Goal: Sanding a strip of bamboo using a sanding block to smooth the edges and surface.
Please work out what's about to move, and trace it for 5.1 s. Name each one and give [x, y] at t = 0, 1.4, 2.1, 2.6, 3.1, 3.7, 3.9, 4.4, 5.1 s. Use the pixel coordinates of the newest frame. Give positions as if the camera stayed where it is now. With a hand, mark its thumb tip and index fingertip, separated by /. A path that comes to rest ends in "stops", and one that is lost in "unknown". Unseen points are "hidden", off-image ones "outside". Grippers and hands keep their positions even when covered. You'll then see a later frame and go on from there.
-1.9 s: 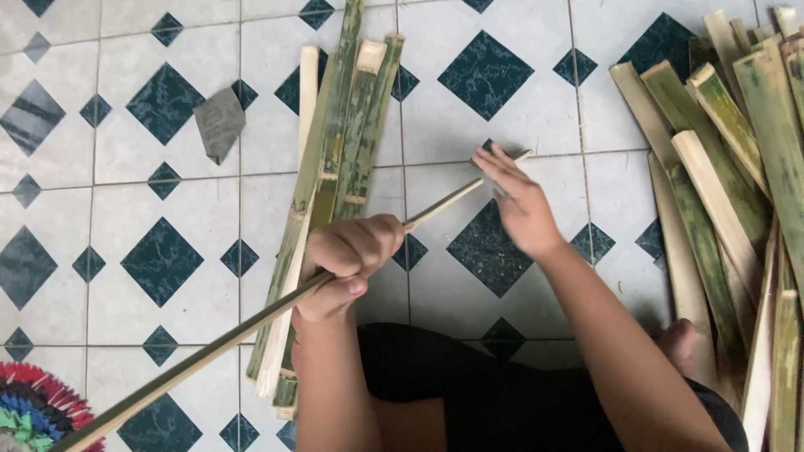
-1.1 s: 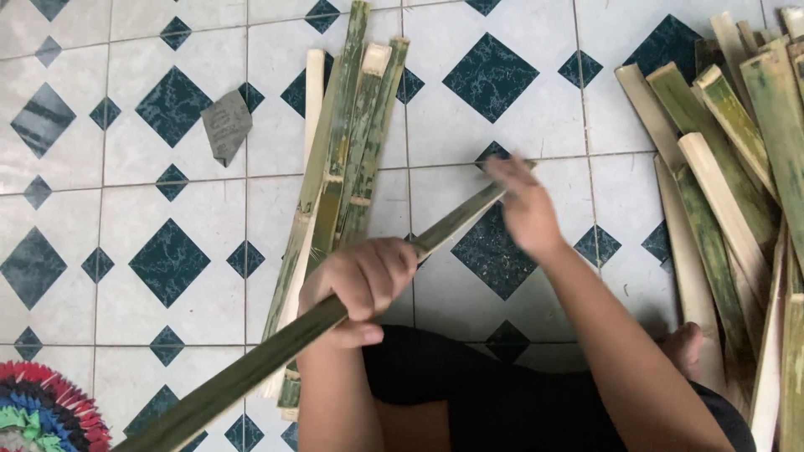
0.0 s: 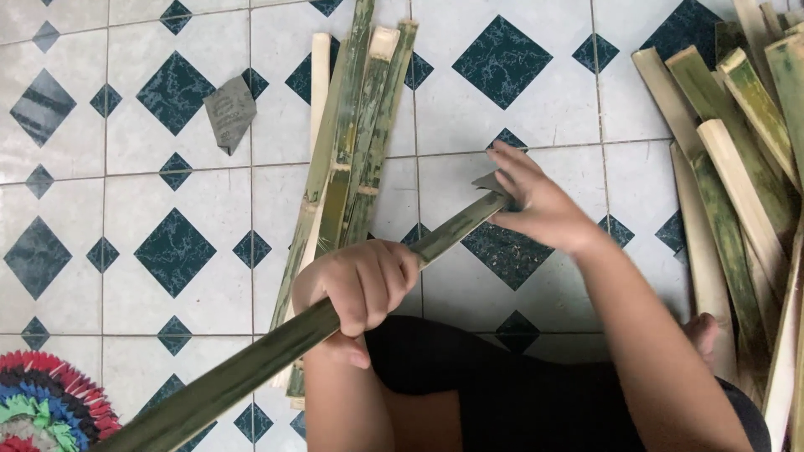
long green bamboo strip: [324, 318] [352, 271] [353, 275] [338, 252] [337, 248] [342, 255] [340, 250] [339, 232] [326, 217]
small gray sandpaper piece: [492, 186] [465, 191] [462, 201] [481, 189] [512, 168] [506, 181] [486, 189] [491, 171] [493, 178]
left hand: [371, 361]/[339, 329] [421, 266]/[371, 282] [430, 264]/[378, 281] [419, 220]/[391, 254] [393, 208]/[381, 254] [403, 223]/[383, 262] [404, 217]/[381, 257] [367, 174]/[372, 219] [270, 193]/[307, 213]
right hand: [491, 218]/[490, 149] [489, 210]/[480, 210] [471, 218]/[461, 188] [498, 237]/[479, 224] [534, 186]/[506, 153] [522, 189]/[493, 156] [515, 203]/[485, 158] [514, 198]/[497, 145] [508, 195]/[489, 166]

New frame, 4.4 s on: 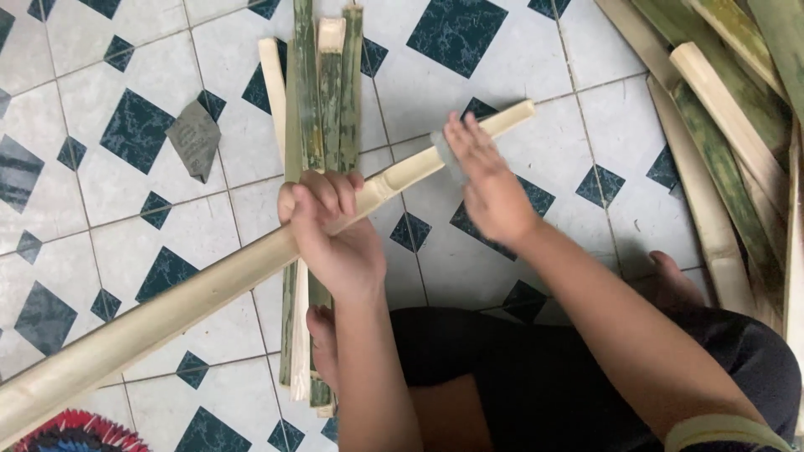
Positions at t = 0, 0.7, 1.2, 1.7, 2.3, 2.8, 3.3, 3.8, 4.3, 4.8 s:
long green bamboo strip: [284, 245] [271, 232] [258, 217] [259, 208] [258, 238] [230, 250] [226, 261] [246, 274] [255, 276] [259, 296]
small gray sandpaper piece: [446, 151] [452, 157] [470, 150] [421, 168] [458, 143] [436, 144] [439, 151] [404, 174] [441, 145] [419, 163]
left hand: [298, 183]/[316, 226] [206, 220]/[251, 232] [199, 230]/[232, 208] [196, 229]/[231, 200] [252, 217]/[295, 207] [212, 202]/[274, 226] [208, 228]/[260, 226] [268, 218]/[265, 234] [280, 214]/[279, 233] [279, 246]/[296, 241]
right hand: [475, 174]/[444, 124] [470, 172]/[447, 146] [487, 156]/[458, 119] [462, 182]/[418, 147] [479, 156]/[454, 115] [458, 165]/[428, 129] [466, 156]/[430, 117] [427, 199]/[398, 153] [464, 166]/[434, 117] [451, 168]/[403, 150]

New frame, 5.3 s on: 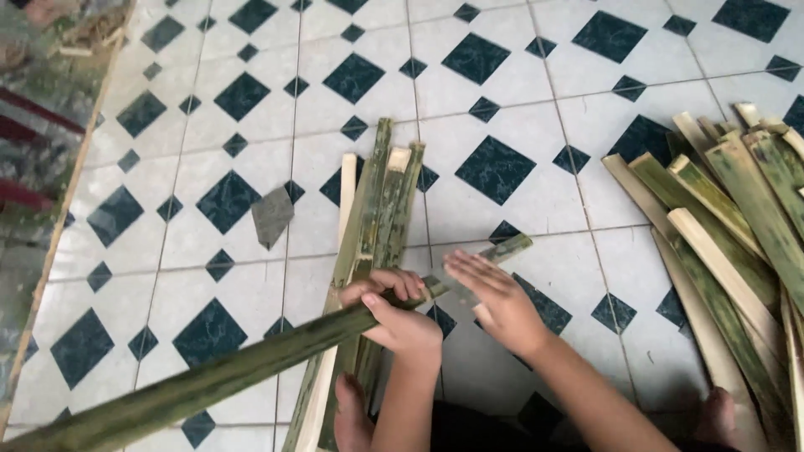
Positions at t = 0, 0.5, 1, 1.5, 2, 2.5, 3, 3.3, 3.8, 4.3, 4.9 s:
long green bamboo strip: [333, 328] [321, 318] [321, 302] [325, 295] [322, 295] [322, 294] [323, 301] [324, 305] stops
small gray sandpaper piece: [455, 285] [464, 272] [470, 257] [461, 262] [480, 251] [491, 249] [479, 253] [482, 255] [485, 256] [498, 252] [484, 255]
left hand: [357, 291]/[373, 293] [346, 301]/[368, 287] [348, 283]/[362, 272] [357, 268]/[361, 268] [355, 270]/[365, 270] [358, 267]/[363, 267] [359, 271]/[377, 272] [358, 276]/[380, 278] [362, 277]/[380, 277] [359, 275]/[380, 276] [371, 275]/[376, 273]
right hand: [474, 295]/[440, 262] [487, 290]/[454, 261] [498, 277]/[464, 243] [490, 285]/[458, 249] [497, 276]/[474, 237] [504, 264]/[484, 229] [499, 266]/[468, 234] [502, 266]/[470, 235] [503, 270]/[472, 240] [511, 264]/[486, 233] [500, 275]/[479, 237]

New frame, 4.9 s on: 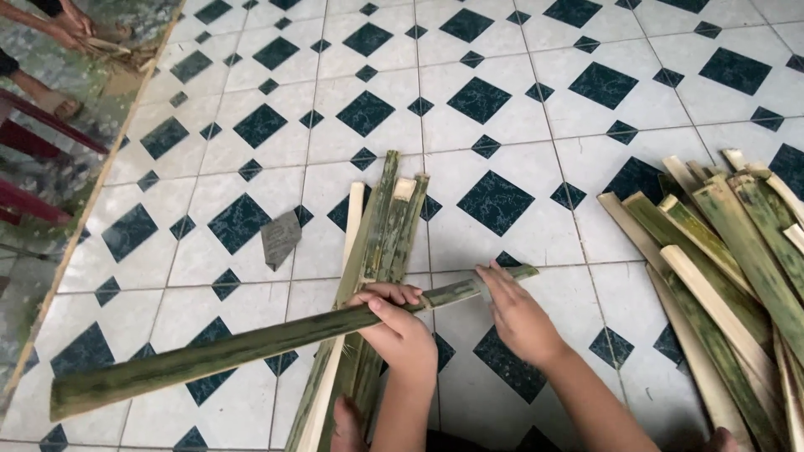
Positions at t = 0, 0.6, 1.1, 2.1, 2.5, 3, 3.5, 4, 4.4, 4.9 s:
small gray sandpaper piece: [482, 286] [474, 286] [461, 293] [471, 277] [464, 285] [475, 278] [463, 285] [490, 276] [484, 279] [480, 280]
left hand: [377, 295]/[381, 294] [375, 293]/[378, 290] [372, 292]/[378, 292] [359, 288]/[365, 288] [360, 289]/[367, 290] [360, 289]/[369, 291] [364, 292]/[372, 294] stops
right hand: [497, 307]/[478, 268] [486, 306]/[474, 266] [475, 315]/[458, 272] [478, 297]/[473, 268] [472, 301]/[461, 275] [479, 291]/[467, 278] [471, 300]/[457, 282] [493, 285]/[481, 272] [490, 287]/[473, 273] [487, 293]/[475, 274]

